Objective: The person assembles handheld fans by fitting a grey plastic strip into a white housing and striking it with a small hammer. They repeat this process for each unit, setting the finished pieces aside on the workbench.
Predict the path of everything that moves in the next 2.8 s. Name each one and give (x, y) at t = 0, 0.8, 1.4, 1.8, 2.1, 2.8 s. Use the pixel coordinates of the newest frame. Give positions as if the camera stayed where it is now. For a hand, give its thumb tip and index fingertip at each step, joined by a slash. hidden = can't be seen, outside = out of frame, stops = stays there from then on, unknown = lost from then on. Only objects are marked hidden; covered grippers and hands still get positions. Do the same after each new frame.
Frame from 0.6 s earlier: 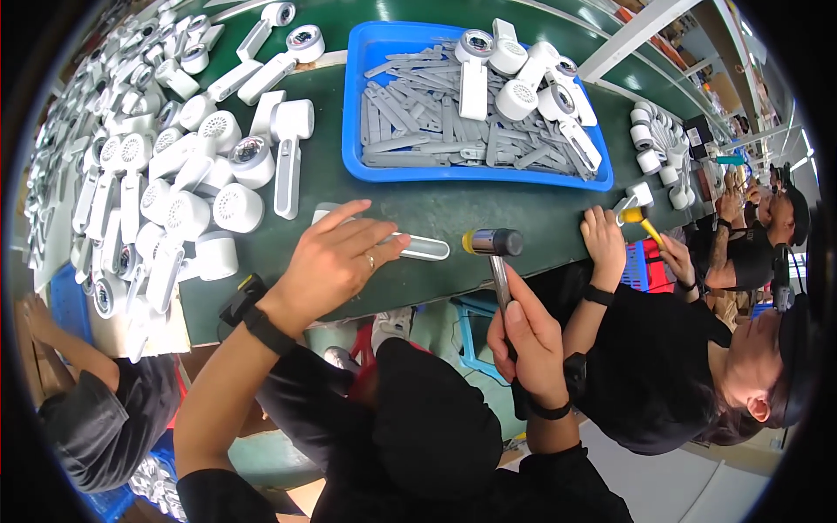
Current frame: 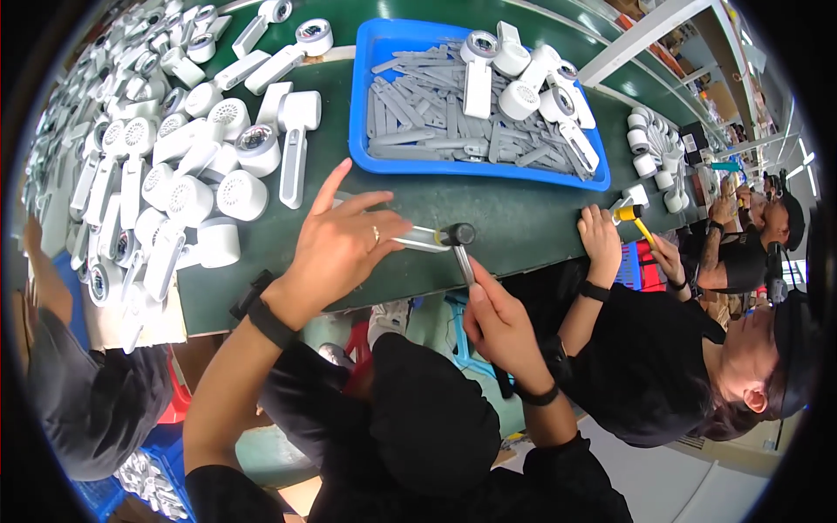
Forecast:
small hammer with black and yellow head: (469, 277) (474, 266) (454, 226) (472, 223) (503, 209) (492, 210)
white handheld fan housing: (391, 233) (382, 228) (386, 225) (385, 233) (377, 227) (360, 239)
left hand: (392, 241)/(410, 213) (390, 238)/(382, 145) (390, 244)/(394, 156) (365, 268)/(352, 210) (355, 258)/(356, 201) (370, 67)/(368, 63)
right hand: (481, 292)/(469, 259) (463, 279)/(453, 249) (428, 245)/(440, 226) (460, 211)/(445, 227) (488, 202)/(472, 205) (476, 215)/(466, 219)

